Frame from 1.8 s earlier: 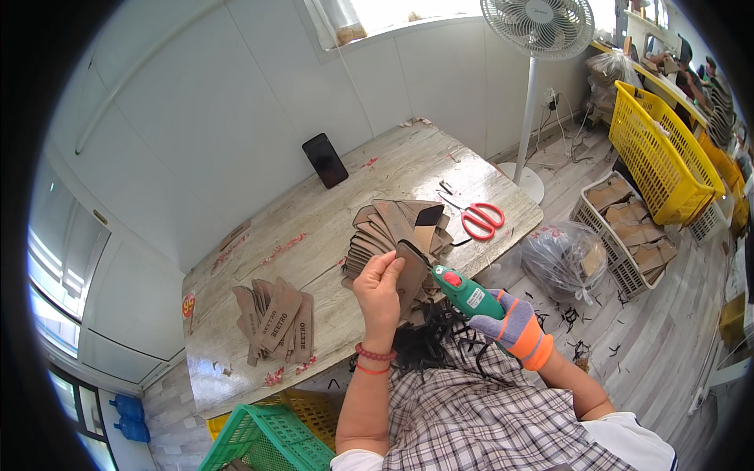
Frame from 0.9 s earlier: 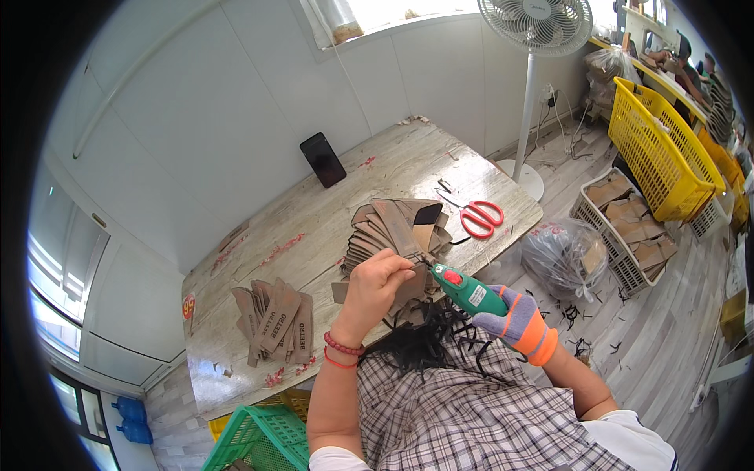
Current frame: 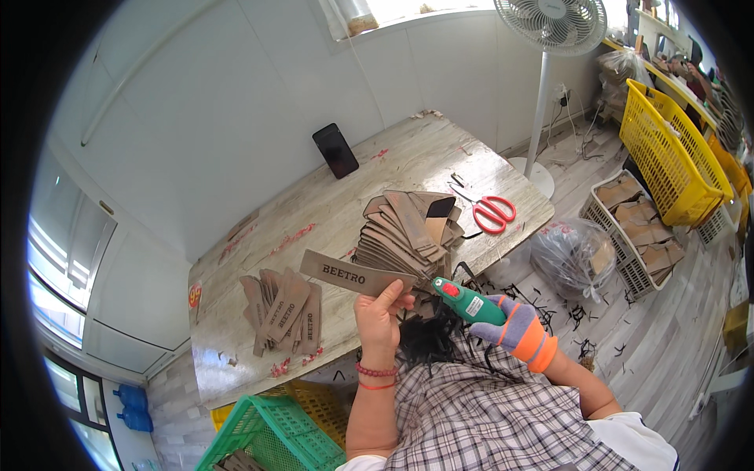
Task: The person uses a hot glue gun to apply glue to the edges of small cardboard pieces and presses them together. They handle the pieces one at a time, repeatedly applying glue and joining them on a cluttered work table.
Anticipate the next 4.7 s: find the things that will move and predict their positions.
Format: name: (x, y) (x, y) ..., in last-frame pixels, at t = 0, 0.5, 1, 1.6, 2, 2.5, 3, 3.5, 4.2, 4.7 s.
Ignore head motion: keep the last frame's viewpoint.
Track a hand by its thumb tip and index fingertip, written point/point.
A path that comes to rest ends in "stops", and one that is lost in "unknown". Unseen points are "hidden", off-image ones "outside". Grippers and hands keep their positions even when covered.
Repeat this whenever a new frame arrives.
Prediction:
green electric cutting tool: (468, 303) (469, 305) (469, 308) (464, 300) (480, 300) (487, 290) (471, 283) (477, 283) stops
brown BEETRO strip: (357, 276) (368, 267) (381, 268) (342, 291) (287, 310) stops
brown BEETRO strip: (409, 220) (409, 220) (409, 220) (409, 220) (409, 220) (411, 206) (416, 259) (436, 278) (419, 271) (419, 281)
left hand: (396, 282)/(399, 278) (404, 282)/(406, 280) (416, 294)/(417, 294) (374, 289)/(377, 288) (382, 220)/(351, 209) (402, 192)/(399, 191) (390, 242)/(387, 244) (413, 257)/(411, 259) (409, 260)/(411, 253) (417, 271)/(416, 262)
right hand: (471, 331)/(482, 304) (473, 334)/(483, 309) (476, 335)/(482, 308) (468, 327)/(475, 304) (481, 324)/(488, 306) (488, 312)/(494, 296) (471, 312)/(480, 287) (476, 313)/(483, 288) (475, 319)/(482, 292) (479, 319)/(485, 293)

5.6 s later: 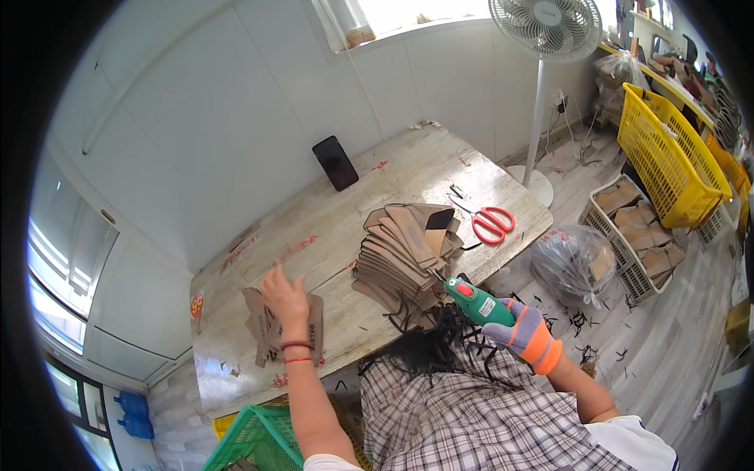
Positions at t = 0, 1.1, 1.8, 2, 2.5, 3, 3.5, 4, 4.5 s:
green electric cutting tool: (479, 304) (472, 290) (477, 290) (475, 294) (473, 294) (476, 291) (470, 305) (466, 311) (468, 317)
brown BEETRO strip: (410, 233) (414, 262) (434, 291) (420, 287) (425, 285) (416, 280) (383, 292) (365, 286) (370, 277)
left hand: (301, 277)/(281, 265) (388, 246)/(385, 245) (416, 269)/(416, 267) (408, 265)/(410, 259) (417, 273)/(417, 267) (406, 267)/(404, 265) (389, 294)/(391, 291) (400, 293)/(400, 291) (402, 297)/(403, 292)
right hand: (481, 330)/(487, 308) (472, 319)/(481, 293) (478, 320)/(483, 298) (477, 323)/(483, 300) (475, 323)/(481, 299) (477, 321)/(483, 299) (472, 334)/(480, 310) (469, 341)/(477, 316) (475, 344)/(483, 319)

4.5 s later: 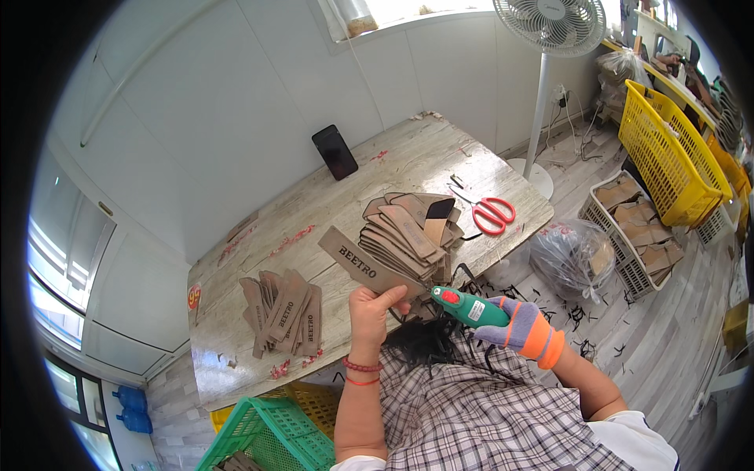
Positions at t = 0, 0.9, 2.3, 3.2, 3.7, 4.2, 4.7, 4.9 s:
green electric cutting tool: (469, 309) (477, 298) (474, 284) (474, 288) (476, 286) (475, 292) (472, 295) (462, 301)
brown BEETRO strip: (370, 266) (298, 314) stops
brown BEETRO strip: (408, 231) (408, 231) (425, 267) (419, 269) (426, 280) (403, 278) (386, 275) (370, 289)
left hand: (401, 287)/(402, 282) (359, 244)/(332, 241) (401, 249)/(399, 253) (406, 254)/(410, 252) (419, 268)/(419, 264) (412, 266)/(410, 264) (414, 269)/(405, 270) (394, 281)/(387, 283)
right hand: (476, 335)/(484, 311) (480, 324)/(486, 306) (474, 313)/(482, 290) (477, 317)/(484, 295) (478, 316)/(483, 295) (481, 321)/(484, 293) (477, 323)/(481, 298) (467, 328)/(472, 301)

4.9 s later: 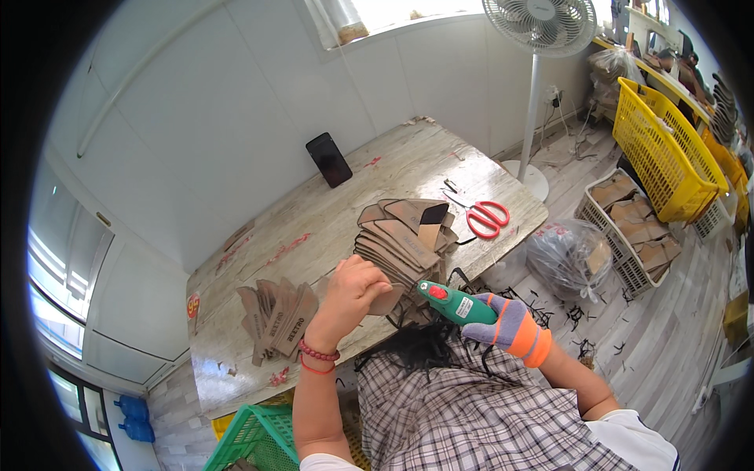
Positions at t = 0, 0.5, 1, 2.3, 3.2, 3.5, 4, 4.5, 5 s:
green electric cutting tool: (457, 305) (470, 301) (482, 285) (473, 289) (473, 287) (473, 290) (464, 296) (477, 296) (477, 287)
brown BEETRO strip: (364, 296) (279, 319) (279, 319) (279, 319) (279, 319) (279, 319) (279, 319) hidden hidden
brown BEETRO strip: (408, 241) (408, 241) (408, 233) (416, 284) (420, 283) (405, 287) (377, 290) (282, 315) (282, 315)
left hand: (389, 287)/(382, 289) (380, 234)/(351, 216) (392, 222)/(388, 225) (407, 260)/(409, 255) (417, 271)/(416, 267) (412, 271)/(410, 269) (399, 275)/(396, 273) (357, 243)/(327, 224) (390, 225)/(378, 216)
right hand: (463, 332)/(468, 305) (473, 328)/(479, 307) (481, 311)/(488, 293) (476, 318)/(481, 296) (477, 318)/(481, 292) (478, 321)/(482, 293) (468, 326)/(473, 299) (479, 322)/(484, 302) (478, 313)/(484, 295)

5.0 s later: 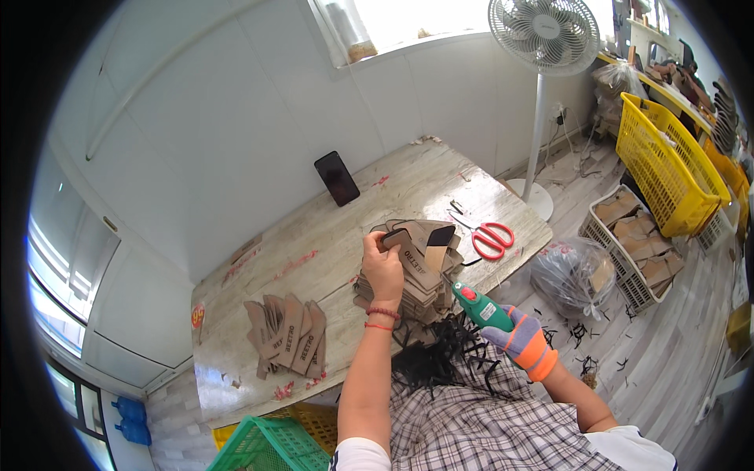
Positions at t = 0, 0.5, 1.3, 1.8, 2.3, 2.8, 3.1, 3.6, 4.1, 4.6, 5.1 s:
green electric cutting tool: (482, 307) (475, 302) (473, 314) (471, 315) (468, 319) (475, 314) stops
brown BEETRO strip: (413, 258) (400, 287) (404, 283) (399, 290) (416, 302) (434, 309) (427, 314) (421, 306) (425, 313) (407, 309) (370, 309)
left hand: (398, 246)/(386, 237) (390, 260)/(384, 252) (400, 275)/(383, 267) (392, 272)/(382, 267) (386, 283)/(382, 284) (409, 288)/(406, 289) (410, 291)/(408, 288) (408, 294)/(407, 288) (417, 300)/(419, 294) (413, 293)/(415, 291) (389, 292)/(392, 290)
right hand: (483, 333)/(489, 315) (475, 329)/(484, 310) (470, 337)/(482, 322) (469, 338)/(483, 323) (468, 346)/(479, 324) (475, 341)/(481, 321) stops

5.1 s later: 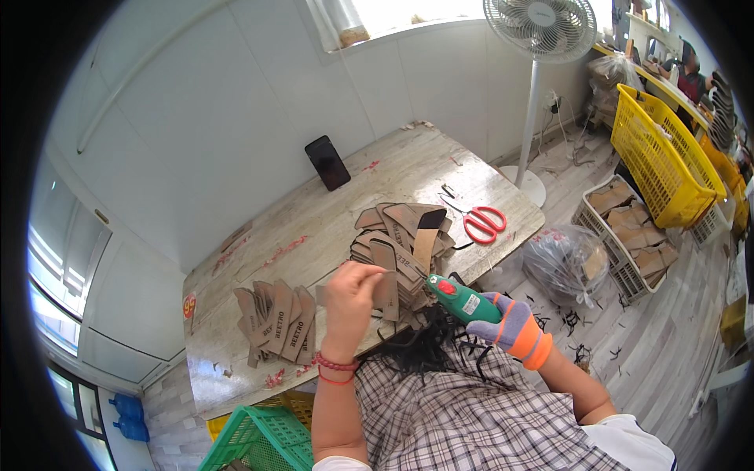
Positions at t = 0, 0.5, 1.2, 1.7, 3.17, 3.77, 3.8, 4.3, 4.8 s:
green electric cutting tool: (464, 300) (474, 302) (460, 300) (468, 292) (466, 298) (460, 301) (464, 297) (470, 302) (471, 287)
brown BEETRO strip: (358, 292) (273, 319) (273, 319) (273, 319) (273, 319) (273, 319) (273, 319) hidden hidden
brown BEETRO strip: (385, 259) (389, 265) (409, 283) (427, 293) (402, 293) (369, 293) (351, 294) (281, 317) (281, 317)
left hand: (377, 275)/(381, 273) (389, 264)/(372, 262) (388, 267)/(385, 266) (409, 274)/(408, 275) (401, 284)/(402, 277) (379, 281)/(379, 279) (372, 282)/(372, 280) (375, 244)/(347, 232) (374, 240)/(373, 240)
right hand: (467, 330)/(475, 300) (474, 326)/(479, 310) (460, 326)/(470, 306) (468, 320)/(474, 301) (470, 328)/(475, 302) (466, 328)/(473, 302) (465, 327)/(473, 302) (471, 327)/(478, 311) (471, 311)/(479, 292)

